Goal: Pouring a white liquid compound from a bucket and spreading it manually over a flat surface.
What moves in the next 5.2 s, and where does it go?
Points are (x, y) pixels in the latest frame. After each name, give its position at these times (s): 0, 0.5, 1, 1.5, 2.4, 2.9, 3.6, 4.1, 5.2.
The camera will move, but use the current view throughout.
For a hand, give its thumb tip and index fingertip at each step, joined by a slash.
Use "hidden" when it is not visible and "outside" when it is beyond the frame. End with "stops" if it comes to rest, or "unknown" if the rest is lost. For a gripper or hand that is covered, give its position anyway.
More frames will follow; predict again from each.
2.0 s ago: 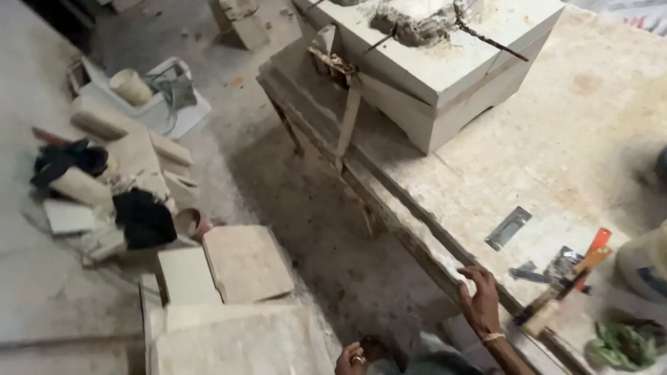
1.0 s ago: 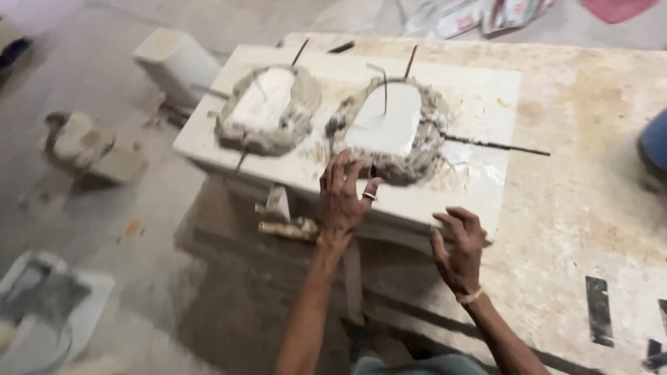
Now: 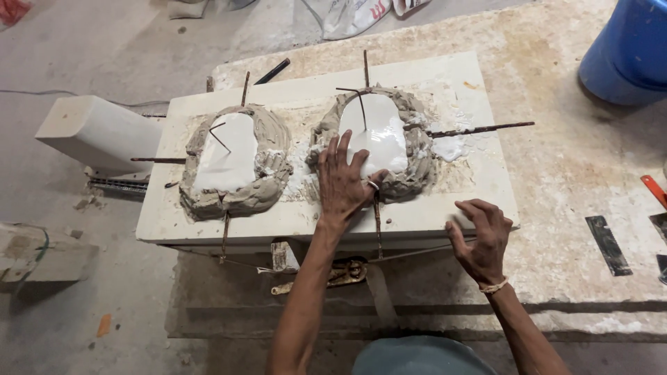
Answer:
left hand: (388, 174)/(364, 156) (384, 172)/(361, 151) (250, 173)/(226, 168) (255, 178)/(230, 172) (253, 179)/(233, 173) (254, 178)/(232, 173) (315, 192)/(298, 169) (341, 202)/(327, 181) (343, 204)/(337, 191)
right hand: (447, 224)/(459, 204) (452, 224)/(461, 207) (455, 224)/(466, 212) (458, 225)/(469, 213) (457, 225)/(467, 213) (451, 224)/(462, 208) (451, 225)/(459, 208) (453, 227)/(460, 208) (454, 237)/(461, 209)

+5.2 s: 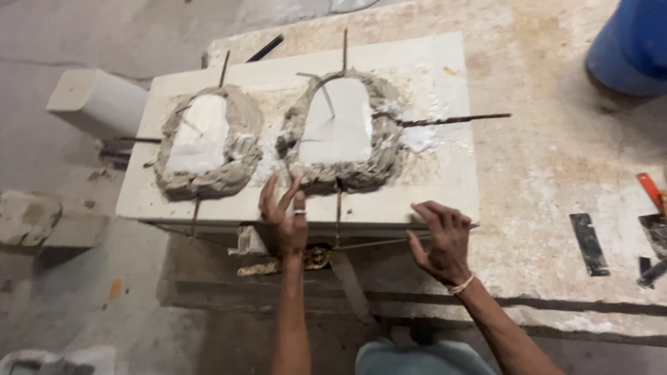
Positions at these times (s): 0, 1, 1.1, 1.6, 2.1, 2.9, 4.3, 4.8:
right hand: (410, 232)/(415, 204) (464, 370)/(461, 362) outside outside outside outside outside outside

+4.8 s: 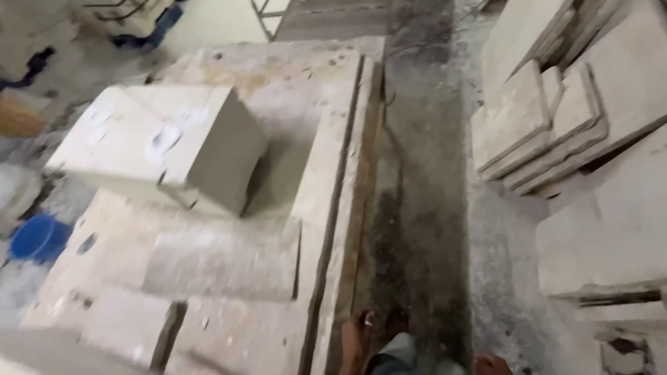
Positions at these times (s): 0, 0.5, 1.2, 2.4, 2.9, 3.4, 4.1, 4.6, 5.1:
left hand: (367, 308)/(370, 303) (415, 152)/(415, 149) (404, 86)/(406, 93) outside outside outside outside outside outside
right hand: (477, 345)/(472, 352) (502, 222)/(500, 227) (476, 83)/(475, 91) unknown

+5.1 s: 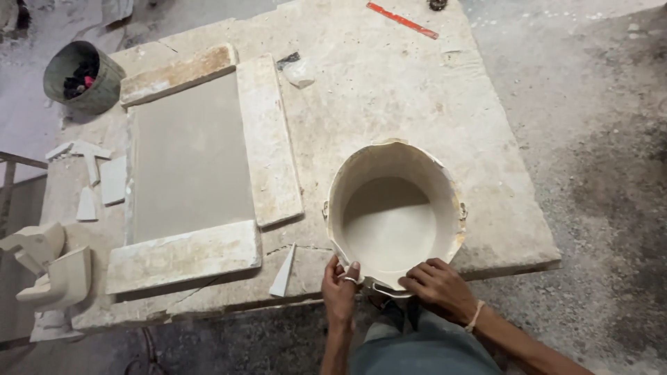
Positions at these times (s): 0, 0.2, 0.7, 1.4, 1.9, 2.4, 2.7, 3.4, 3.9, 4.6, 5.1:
white plastic bucket with broken rim: (394, 218) (393, 218) (382, 214) (375, 186) (379, 171) (379, 167) (380, 165) (376, 167) (376, 173) (375, 200) (373, 180)
left hand: (353, 261)/(340, 251) (358, 266)/(345, 261) (346, 266)/(333, 260) (324, 173)/(299, 183) (329, 126)/(335, 130) (332, 112)/(339, 118) (336, 105)/(343, 112) (339, 100)/(333, 99) (305, 157)/(311, 160) (327, 256)/(335, 250) (321, 224)/(329, 214)
right hand: (409, 285)/(402, 279) (422, 274)/(413, 264) (416, 272)/(417, 269) (393, 189)/(395, 178) (389, 150)/(388, 142) (390, 136)/(390, 131) (390, 129)/(390, 123) (385, 126)/(390, 117) (387, 124)/(394, 117) (387, 112)/(391, 107) (393, 88)/(399, 95)

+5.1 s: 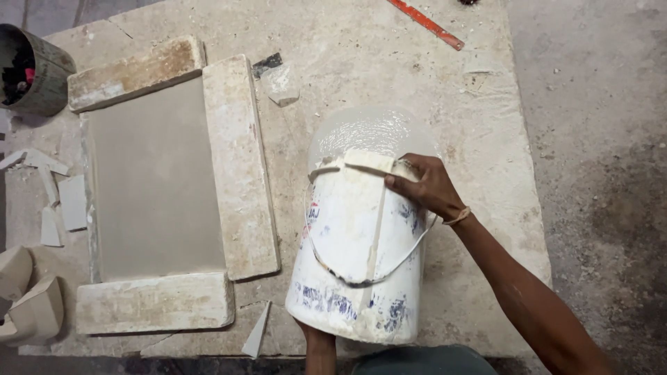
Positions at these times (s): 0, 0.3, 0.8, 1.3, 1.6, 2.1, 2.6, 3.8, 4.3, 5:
white plastic bucket with broken rim: (361, 248) (360, 232) (359, 218) (355, 223) (371, 217) (404, 207) (377, 192) (310, 327) (305, 343) (304, 348)
left hand: (298, 296)/(309, 278) (282, 287)/(295, 273) (262, 269)/(279, 255) (244, 252)/(260, 231) (250, 236)/(269, 215) (260, 215)/(304, 169) (242, 220)/(281, 172) (287, 365)/(250, 328) outside/(252, 346) outside/(273, 339)
right hand: (387, 181)/(396, 181) (397, 161)/(405, 167) (426, 132)/(428, 146) (435, 134)/(436, 152) (467, 132)/(453, 141) (508, 147)/(472, 147) (513, 154)/(467, 152) (337, 327)/(318, 314) (298, 304)/(284, 285) (306, 374)/(285, 326)

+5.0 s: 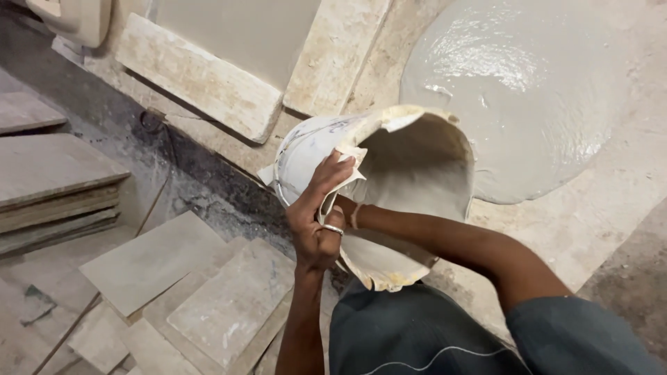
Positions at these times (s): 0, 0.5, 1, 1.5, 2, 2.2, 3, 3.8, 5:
white plastic bucket with broken rim: (372, 194) (384, 184) (395, 156) (403, 157) (411, 156) (407, 155) (406, 164) (411, 179) (395, 181)
left hand: (336, 206)/(346, 166) (362, 201)/(373, 151) (354, 171)/(341, 120) (384, 171)/(374, 116) (382, 163)/(370, 111) (380, 162)/(368, 110) (359, 185)/(347, 132) (385, 181)/(380, 128) (402, 192)/(414, 150)
right hand: (343, 219)/(349, 167) (365, 196)/(366, 183) (415, 178)/(412, 169) (380, 154)/(378, 151) (442, 153)/(436, 148) (454, 136)/(453, 135) (460, 160)/(461, 157) (389, 171)/(387, 161) (353, 210)/(349, 190)

